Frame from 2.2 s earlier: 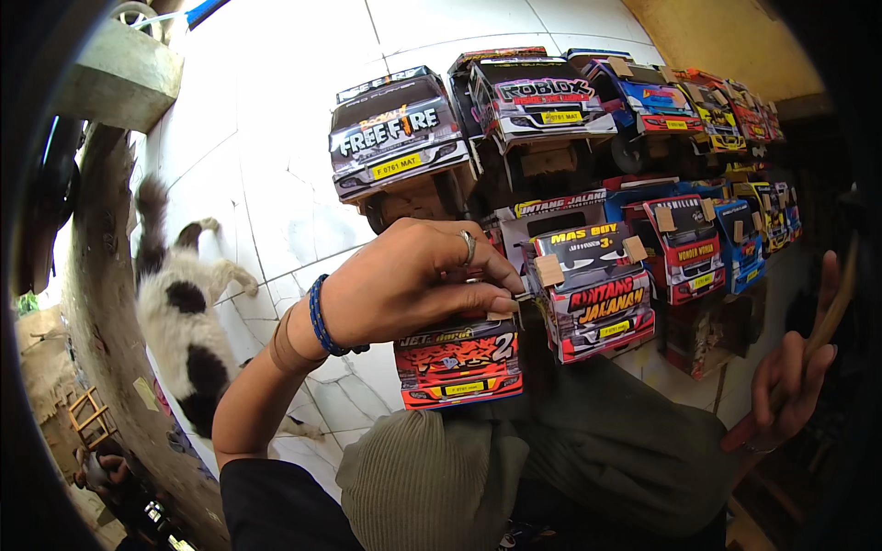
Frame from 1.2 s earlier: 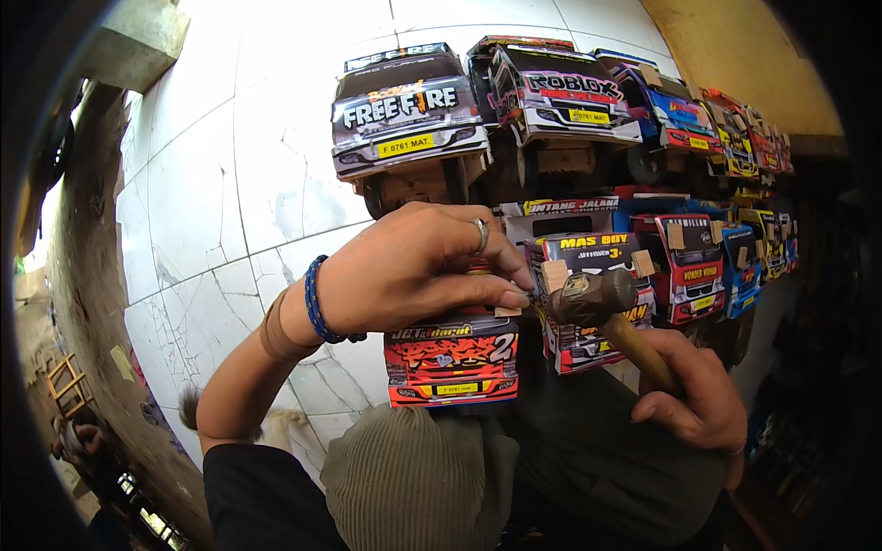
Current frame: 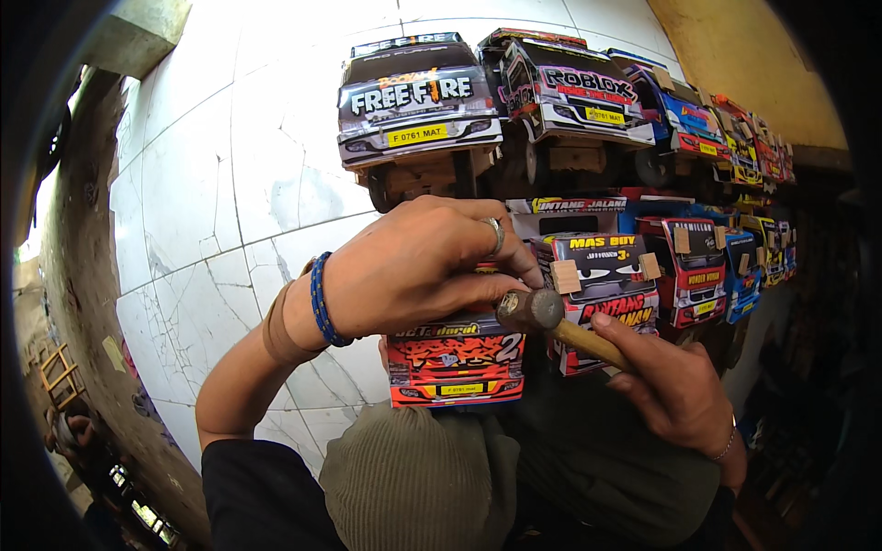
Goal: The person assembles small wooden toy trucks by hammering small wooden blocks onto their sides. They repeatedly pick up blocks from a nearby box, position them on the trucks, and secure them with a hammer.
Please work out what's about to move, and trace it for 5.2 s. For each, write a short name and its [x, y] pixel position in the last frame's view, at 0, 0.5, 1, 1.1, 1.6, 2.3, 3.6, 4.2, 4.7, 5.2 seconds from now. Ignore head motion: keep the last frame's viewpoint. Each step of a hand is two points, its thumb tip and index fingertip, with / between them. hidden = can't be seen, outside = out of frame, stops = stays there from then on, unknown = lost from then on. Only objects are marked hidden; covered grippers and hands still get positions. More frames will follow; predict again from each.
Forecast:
wooden-handled hammer: [590, 343] [598, 352] [561, 348] [598, 349] [579, 341] [762, 352] [689, 354] [694, 360] [752, 389] [723, 362]
small wooden block: hidden hidden hidden hidden hidden hidden hidden [688, 349] [731, 374] [642, 339]
left hand: [516, 296]/[524, 276] [520, 297]/[521, 276] [518, 298]/[525, 275] [515, 296]/[524, 273] [514, 297]/[523, 274] [514, 310]/[532, 280] [435, 328]/[472, 272] [427, 314]/[468, 255] [493, 343]/[538, 274] [599, 376]/[608, 242]
right hand: [614, 388]/[599, 320] [619, 383]/[594, 336] [620, 385]/[581, 341] [624, 384]/[594, 335] [622, 383]/[585, 334] [722, 390]/[760, 297] [674, 356]/[678, 353] [685, 352]/[688, 349] [734, 392]/[727, 354] [668, 399]/[635, 298]

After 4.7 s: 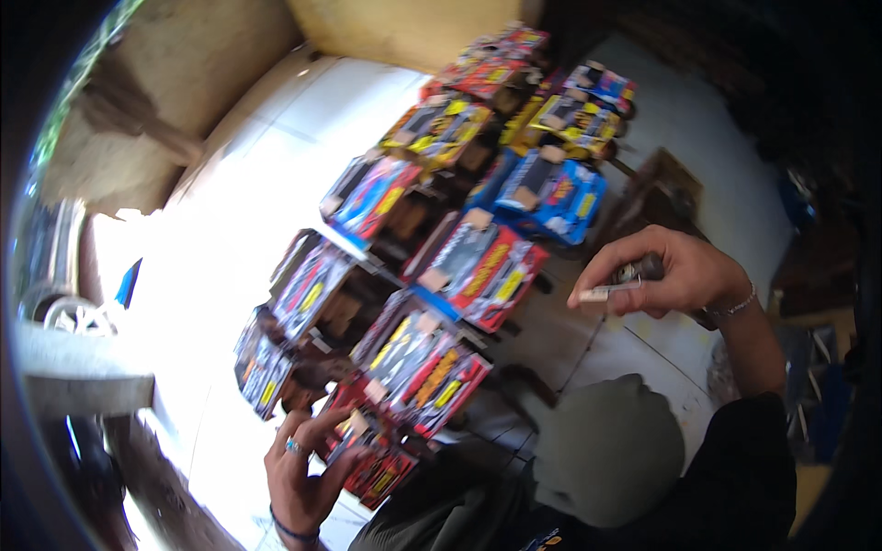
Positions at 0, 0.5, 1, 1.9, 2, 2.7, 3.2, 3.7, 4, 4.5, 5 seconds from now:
wooden-handled hammer: [639, 273] [345, 419] [560, 266] [553, 215] [534, 221] [440, 212] [442, 212] [396, 242] [368, 239] [362, 224] [364, 253]
small wooden block: [594, 295] [314, 436] [243, 395] [318, 243] [321, 238] [323, 237] [324, 237] [328, 236] [330, 235] [335, 234] hidden
left hand: [370, 450]/[344, 410] [321, 458]/[288, 410] [241, 409]/[232, 380] [306, 236]/[315, 230] [309, 232]/[317, 226] [312, 229]/[323, 223] [314, 228]/[324, 220] stops
right hand: [609, 307]/[576, 284] [331, 456]/[296, 426] [488, 59]/[432, 55] [557, 341]/[516, 250] [556, 351]/[511, 264] [476, 276]/[463, 220] [477, 271]/[467, 223] [440, 280]/[414, 229] [418, 270]/[384, 225] [426, 263]/[372, 223] [435, 269]/[380, 232]

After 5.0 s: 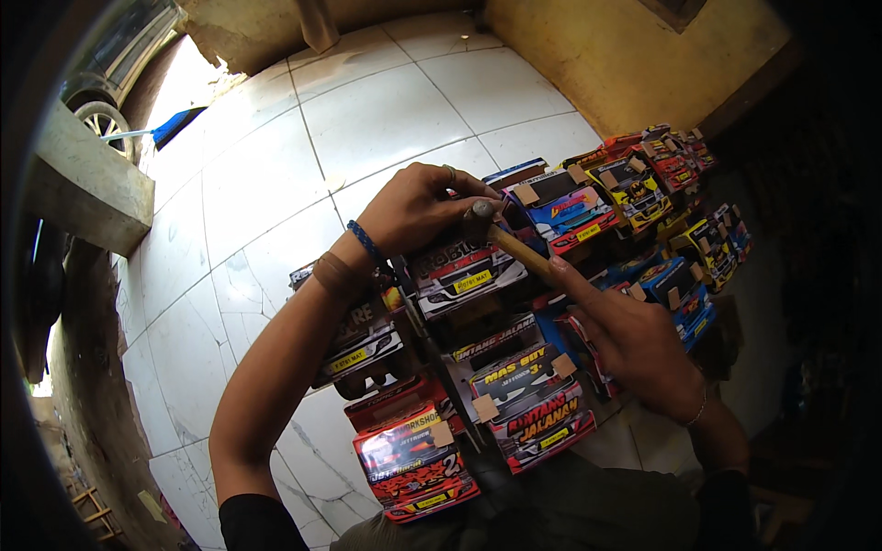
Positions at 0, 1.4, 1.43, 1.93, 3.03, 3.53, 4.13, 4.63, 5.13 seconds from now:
wooden-handled hammer: [535, 262] [591, 230] [628, 221] [781, 378] [701, 407] [699, 409] [696, 410] [703, 407] [708, 422]
left hand: [487, 207]/[491, 199] [478, 196]/[477, 196] [478, 196]/[477, 195] [444, 179]/[450, 175] [425, 171]/[432, 170] [432, 175]/[438, 177] [449, 184]/[451, 187] stops
right hand: [591, 317]/[571, 255] [628, 292]/[632, 221] [649, 286]/[659, 213] [773, 361]/[767, 346] [687, 383]/[689, 380] [684, 381]/[688, 382] [684, 382]/[683, 381] [685, 380]/[685, 379] [714, 370]/[706, 375]

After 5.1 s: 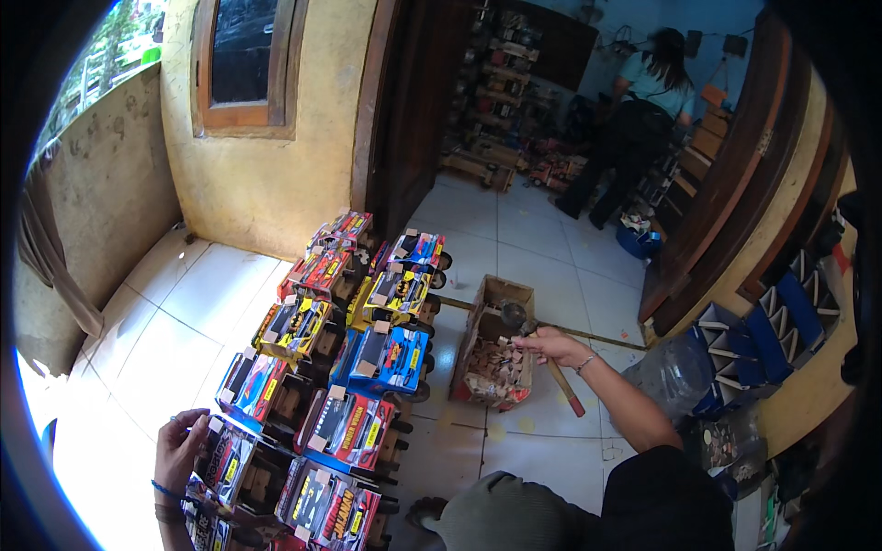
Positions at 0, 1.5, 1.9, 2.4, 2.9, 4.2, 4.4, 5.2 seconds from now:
wooden-handled hammer: [554, 369] [450, 362] [434, 320] [419, 325] [386, 357] [225, 471] [223, 488] [226, 499]
small wooden block: [503, 342] [199, 489] [190, 503] [202, 496] [203, 494] stops
left hand: [202, 420]/[208, 416] [192, 502]/[188, 474] [183, 508]/[185, 492] [198, 501]/[194, 482] stops
right hand: [513, 340]/[514, 347] [395, 278]/[389, 267] [435, 312]/[410, 312] [430, 356]/[409, 341] [403, 402]/[384, 364] [266, 485]/[220, 455] [278, 492]/[220, 478] [284, 496]/[224, 490]

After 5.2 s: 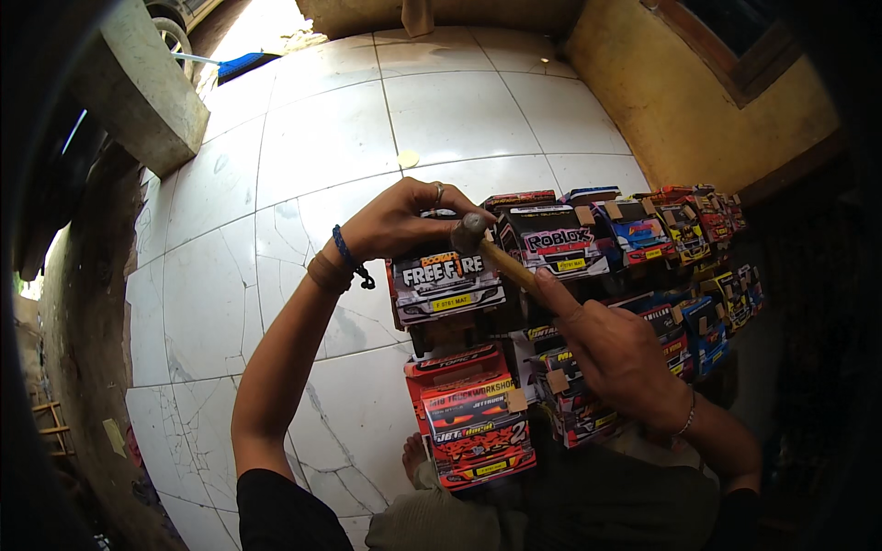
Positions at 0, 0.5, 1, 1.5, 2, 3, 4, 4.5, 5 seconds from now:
wooden-handled hammer: [518, 273] [535, 256] [543, 254] [512, 274] [541, 254] [520, 263] [614, 231] [821, 363] [723, 449]
small wooden block: [486, 237] [486, 236] [487, 233] [486, 234] [486, 234] hidden [485, 242] [460, 232] hidden
left hand: [469, 234]/[488, 219] [466, 235]/[479, 225] [467, 235]/[480, 223] [469, 235]/[486, 217] [467, 235]/[483, 220] [469, 232]/[485, 218] [476, 241]/[493, 227] [461, 236]/[474, 211] [451, 243]/[454, 219]
right hand: [574, 333]/[548, 270] [577, 325]/[559, 259] [578, 322]/[560, 258] [572, 325]/[543, 271] [574, 322]/[554, 262] [575, 317]/[547, 259] [636, 295]/[636, 229] [810, 359]/[817, 330] [715, 415]/[718, 409]

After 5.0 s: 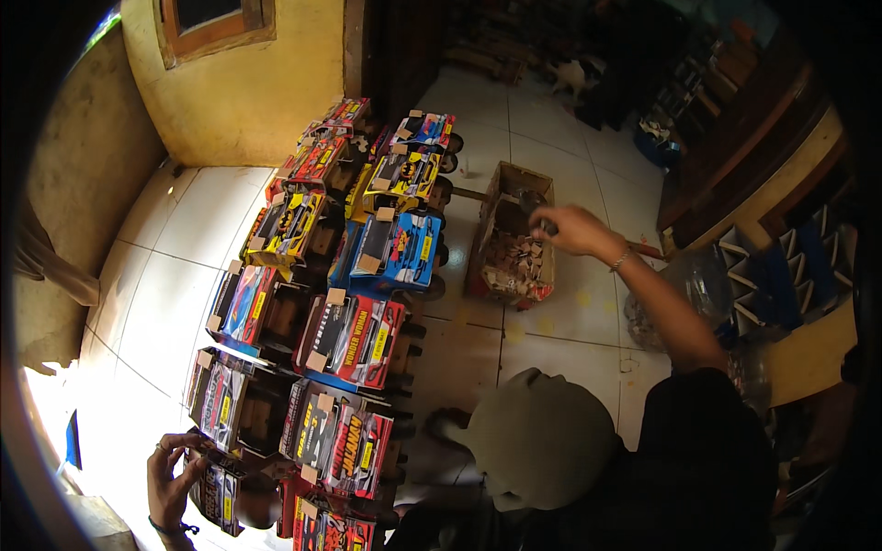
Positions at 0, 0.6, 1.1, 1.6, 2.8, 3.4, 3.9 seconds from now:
wooden-handled hammer: [586, 237] [592, 242] [573, 247] [580, 251] [605, 253] [608, 248] [579, 253]
wooden box of blocks: [514, 234] [514, 234] [514, 234] [514, 234] [517, 282] [516, 305] [516, 305]
left hand: [204, 463]/[195, 442] [196, 473]/[196, 458] [197, 472]/[195, 456] [197, 478]/[186, 451] [197, 482]/[174, 448] [193, 484]/[170, 454] [186, 499]/[166, 475]
right hand: [538, 234]/[537, 225] [547, 230]/[552, 226] [529, 250]/[524, 248] [525, 249]/[522, 242] [550, 274]/[546, 236] [546, 239]/[541, 234] [534, 259]/[528, 256]

